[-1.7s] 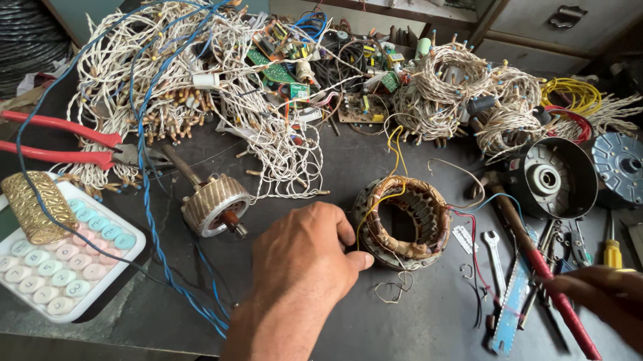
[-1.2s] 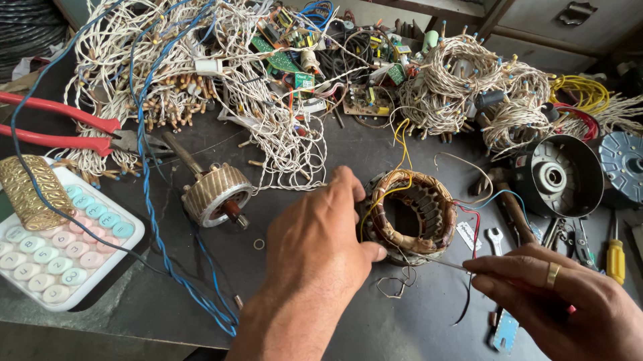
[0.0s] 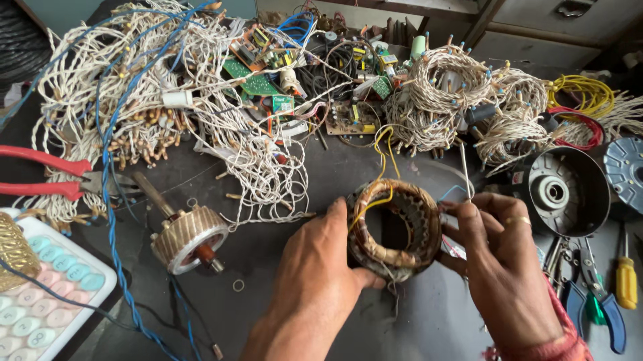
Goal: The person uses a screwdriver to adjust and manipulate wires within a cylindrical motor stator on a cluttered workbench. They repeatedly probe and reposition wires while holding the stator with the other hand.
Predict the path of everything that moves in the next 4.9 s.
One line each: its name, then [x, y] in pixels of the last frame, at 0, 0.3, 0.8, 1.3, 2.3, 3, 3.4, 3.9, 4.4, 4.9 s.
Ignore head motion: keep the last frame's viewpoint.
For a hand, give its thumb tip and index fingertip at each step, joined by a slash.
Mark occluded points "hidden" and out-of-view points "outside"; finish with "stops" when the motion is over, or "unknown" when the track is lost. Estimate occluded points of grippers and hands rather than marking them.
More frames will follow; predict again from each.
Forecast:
red-handled screwdriver: [476, 216] [486, 179] [482, 255] [476, 258] [466, 256] [464, 253] [487, 255] [476, 279] [479, 274] [465, 270]
copper-wound motor stator: [394, 228] [391, 206] [398, 209] stops
piece of white binding string: [393, 294] [393, 294] [393, 294] [393, 294] [393, 294] [393, 294] [393, 294] [398, 271] stops
left hand: [379, 279]/[342, 196] [379, 258]/[339, 190] [379, 273]/[344, 198] [378, 267]/[344, 198] [378, 263]/[350, 200] [366, 260]/[342, 199] [360, 259]/[343, 229] [376, 240]/[362, 232] [377, 239]/[366, 243] [377, 238]/[366, 241]
right hand: [468, 212]/[469, 203] [478, 191]/[480, 180] [454, 253]/[468, 251] [440, 259]/[453, 251] [431, 250]/[450, 246] [423, 250]/[447, 246] [452, 247]/[475, 251] [437, 279]/[471, 287] [440, 274]/[472, 285] [429, 275]/[463, 276]

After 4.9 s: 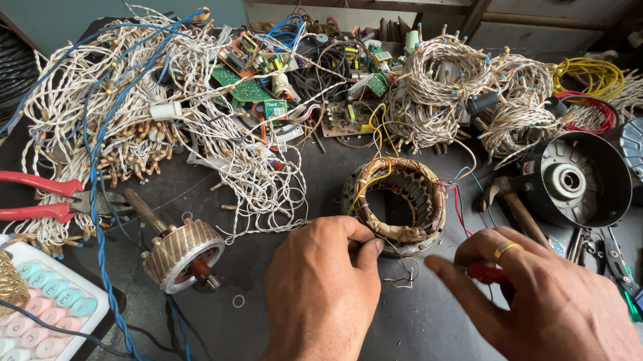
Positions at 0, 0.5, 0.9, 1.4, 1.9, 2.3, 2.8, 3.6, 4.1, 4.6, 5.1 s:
red-handled screwdriver: [474, 271] [453, 287] [398, 332] [377, 340] [373, 342] [374, 342] [371, 345] [373, 344] [390, 334] [392, 332] [396, 325]
piece of white binding string: [402, 273] [394, 268] [378, 266] [388, 277] [387, 278] [374, 275] [373, 279] [374, 277] [373, 281] [378, 278] [379, 277]
left hand: [378, 243]/[366, 246] [363, 239]/[353, 241] [366, 240]/[350, 241] [385, 246]/[373, 253] [384, 249]/[368, 254] [377, 239]/[365, 244] [376, 246]/[372, 254] [372, 240]/[367, 262] [372, 245]/[366, 261] [368, 242]/[362, 255] [373, 241]/[377, 258]
right hand: [436, 278]/[472, 277] [411, 283]/[426, 264] [394, 333]/[370, 297] [382, 334]/[369, 291] [376, 328]/[374, 309] [374, 343]/[366, 300] [370, 326]/[373, 308] [365, 340]/[371, 304] [380, 336]/[388, 306] [367, 343]/[387, 308] [376, 329]/[393, 308]

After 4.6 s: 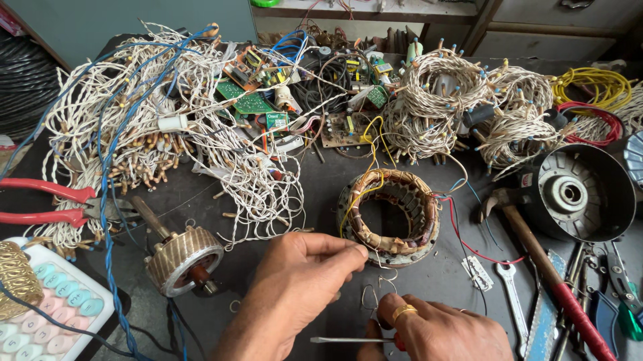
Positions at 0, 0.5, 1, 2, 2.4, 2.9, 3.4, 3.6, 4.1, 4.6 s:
red-handled screwdriver: [394, 340] [397, 332] [419, 307] hidden hidden hidden [433, 290] [444, 290] [453, 291] [439, 279]
piece of white binding string: [377, 285] [377, 284] [380, 268] [358, 287] [360, 290] [370, 285] [361, 291] [360, 289] [361, 293] [360, 296]
left hand: [367, 248]/[362, 262] [371, 248]/[377, 265] [362, 249]/[356, 252] [377, 250]/[364, 260] [372, 257]/[371, 268] [368, 245]/[364, 264] [365, 246]/[362, 259] [366, 248]/[363, 260] stops
right hand: [368, 350]/[389, 315] [377, 336]/[395, 315] [387, 297]/[396, 272] [358, 316]/[378, 333] [359, 322]/[360, 326] [362, 346]/[342, 318] [399, 293]/[405, 272] [397, 281]/[420, 279] [413, 284]/[465, 318] [413, 280]/[459, 312]

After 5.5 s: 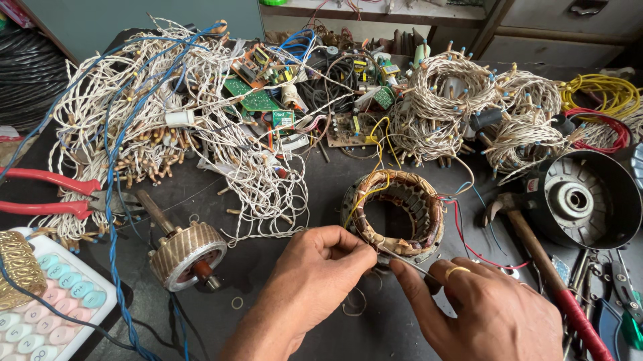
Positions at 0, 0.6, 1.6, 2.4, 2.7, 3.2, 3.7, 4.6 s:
red-handled screwdriver: [434, 278] [466, 275] [641, 216] outside outside outside outside [639, 197]
piece of white binding string: [357, 299] [395, 223] [611, 158] outside [623, 141] [636, 134] [625, 140] [607, 134]
left hand: [371, 254]/[369, 265] [388, 240]/[374, 243] [359, 222]/[346, 223] [374, 255]/[361, 264] [370, 255]/[360, 266] [379, 267]/[374, 271] [378, 254]/[371, 270] [356, 245]/[349, 256]
right hand: [403, 268]/[436, 284] [427, 258]/[446, 294] outside/[631, 163] outside outside/[618, 140] outside/[622, 118] outside/[614, 127] outside/[576, 120]

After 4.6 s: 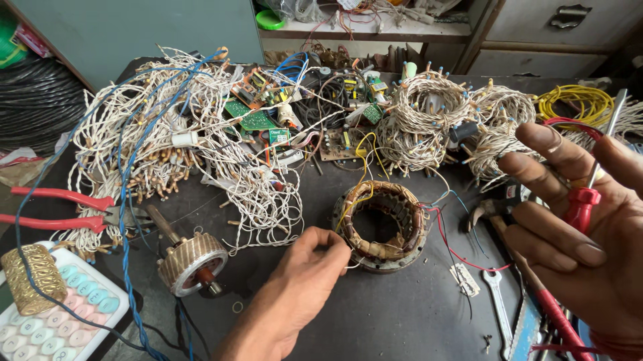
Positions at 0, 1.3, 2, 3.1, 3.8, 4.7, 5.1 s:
red-handled screwdriver: [585, 197] [565, 203] [462, 256] [484, 241] [446, 255] [494, 232] [505, 228]
left hand: [347, 248]/[343, 259] [139, 257]/[171, 257] [222, 250]/[208, 229] [360, 256]/[347, 247] [369, 243]/[352, 237] [355, 247]/[348, 236] [362, 252]/[348, 236]
right hand: [608, 139]/[528, 131] [568, 164]/[517, 168] [415, 256]/[418, 242] [436, 232]/[436, 222] [399, 255]/[392, 233] [450, 222]/[444, 212] [458, 218]/[451, 210]

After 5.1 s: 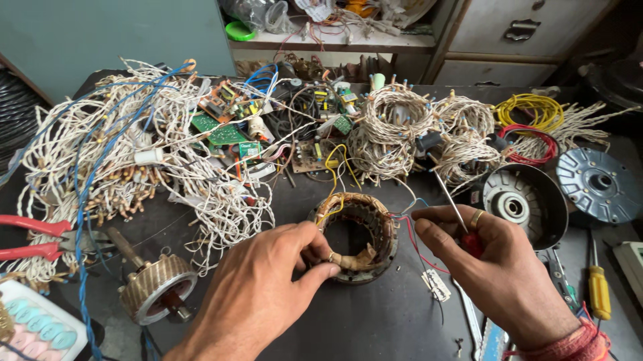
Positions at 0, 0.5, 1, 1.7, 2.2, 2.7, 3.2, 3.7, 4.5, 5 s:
red-handled screwdriver: [470, 240] [469, 244] [461, 247] [430, 263] [428, 264] [426, 265] [383, 273] [385, 264] [412, 246] [394, 259]
copper-wound motor stator: [353, 237] [358, 238] [352, 238] [349, 238] [346, 239] [349, 239] [350, 236] [330, 242] [321, 248] [313, 250]
left hand: [332, 272]/[318, 256] [332, 275]/[321, 250] [327, 269]/[321, 256] [321, 272]/[312, 259] [324, 275]/[317, 266] [330, 272]/[316, 262] [333, 263]/[320, 250] [325, 260]/[324, 248] [319, 280]/[309, 257] [327, 268]/[324, 267]
right hand: [426, 232]/[420, 223] [420, 237]/[416, 225] [413, 243]/[410, 233] [387, 260]/[388, 249] [385, 264]/[389, 249] [384, 266]/[387, 253] [350, 274]/[345, 254] [347, 269]/[353, 238] [369, 243]/[366, 235] [354, 250]/[363, 236]

